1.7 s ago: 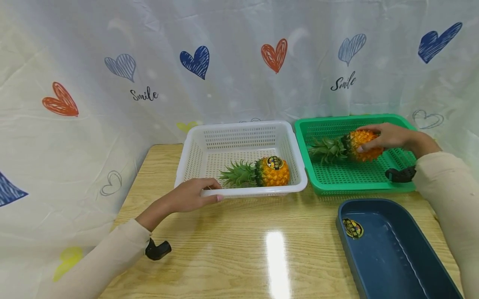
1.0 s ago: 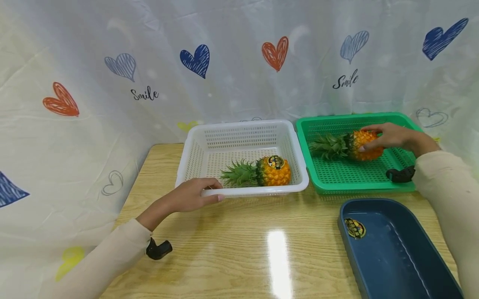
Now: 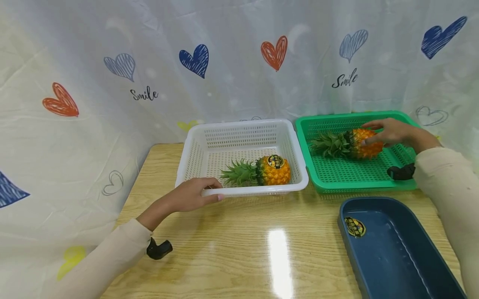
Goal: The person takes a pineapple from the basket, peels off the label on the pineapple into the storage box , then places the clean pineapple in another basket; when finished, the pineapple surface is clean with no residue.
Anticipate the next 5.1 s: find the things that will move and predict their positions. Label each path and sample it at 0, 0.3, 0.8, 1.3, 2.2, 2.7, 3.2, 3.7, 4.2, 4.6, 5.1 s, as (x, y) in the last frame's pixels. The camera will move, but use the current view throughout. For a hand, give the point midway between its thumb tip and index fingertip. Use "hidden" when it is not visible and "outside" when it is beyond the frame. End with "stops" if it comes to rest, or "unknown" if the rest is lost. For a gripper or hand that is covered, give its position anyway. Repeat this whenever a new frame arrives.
left hand: (222, 195) (222, 196) (222, 196) (222, 196) (222, 196) (222, 196) (222, 197) (221, 195) (214, 189) (199, 174) (187, 166)
right hand: (361, 135) (361, 134) (363, 129) (363, 125) (360, 122) (348, 124) (331, 127) (304, 131) (286, 139) (275, 141) (264, 149)

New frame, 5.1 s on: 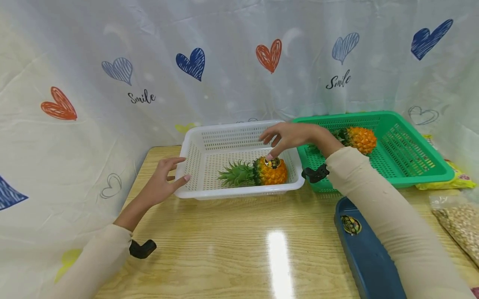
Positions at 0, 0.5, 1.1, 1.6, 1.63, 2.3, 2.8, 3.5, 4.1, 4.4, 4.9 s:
small orange pineapple: (258, 173) (258, 173) (258, 173) (257, 172) (257, 173) (257, 172) (258, 172) (255, 164) (257, 158) (260, 159) (262, 165)
round black and yellow label: (273, 163) (273, 163) (273, 163) (273, 163) (273, 163) (273, 163) (273, 163) (264, 150) (271, 146) (275, 146) (280, 153)
right hand: (260, 149) (252, 156) (253, 165) (254, 168) (254, 169) (255, 169) (255, 170) (253, 158) (257, 153) (258, 153) (261, 159)

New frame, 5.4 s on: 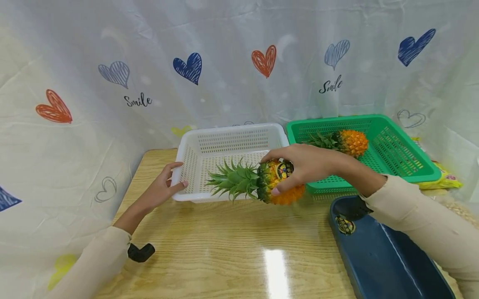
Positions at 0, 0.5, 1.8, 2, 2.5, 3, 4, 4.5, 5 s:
small orange pineapple: (265, 181) (271, 198) (271, 226) stops
round black and yellow label: (284, 169) (291, 187) (286, 218) stops
left hand: (183, 172) (183, 172) (183, 172) (183, 172) (176, 169) (165, 168) (242, 216) (252, 219) (252, 225)
right hand: (264, 176) (271, 192) (268, 223) stops

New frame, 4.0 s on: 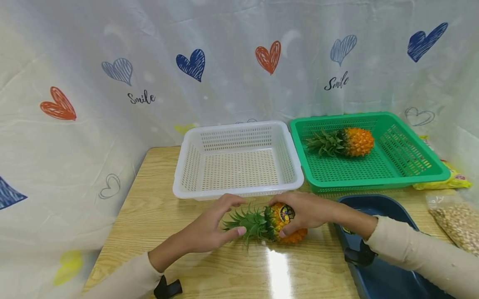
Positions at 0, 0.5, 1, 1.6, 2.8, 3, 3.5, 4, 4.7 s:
left hand: (245, 215) (255, 218) (255, 224) stops
right hand: (271, 220) (271, 220) (270, 221) (274, 213) (279, 211) (280, 211) (280, 211) (283, 210) (287, 214)

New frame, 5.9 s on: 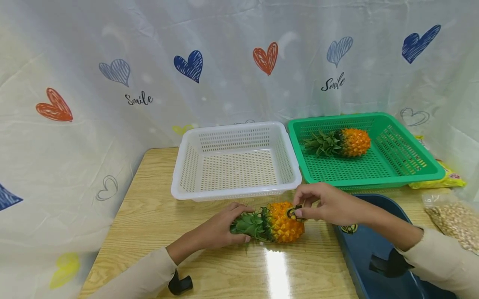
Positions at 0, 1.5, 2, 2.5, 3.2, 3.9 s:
round black and yellow label: (295, 213) (335, 216) (344, 219) (354, 230) (358, 250) (359, 255)
right hand: (295, 213) (331, 211) (344, 212) (353, 221) (353, 242) (351, 239)

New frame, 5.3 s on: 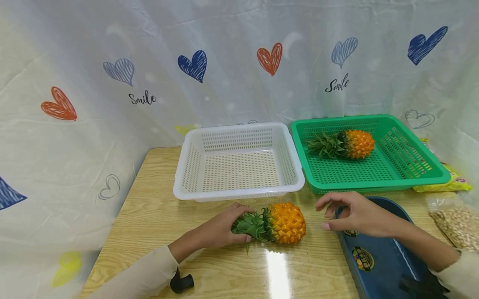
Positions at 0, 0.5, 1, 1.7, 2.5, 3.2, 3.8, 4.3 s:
small orange pineapple: (272, 224) (272, 224) (272, 224) (271, 224) (271, 224) (277, 227) (293, 222) (322, 197)
right hand: (319, 215) (301, 210) (285, 212) (271, 216) (273, 221) (280, 224) (298, 217) (326, 192)

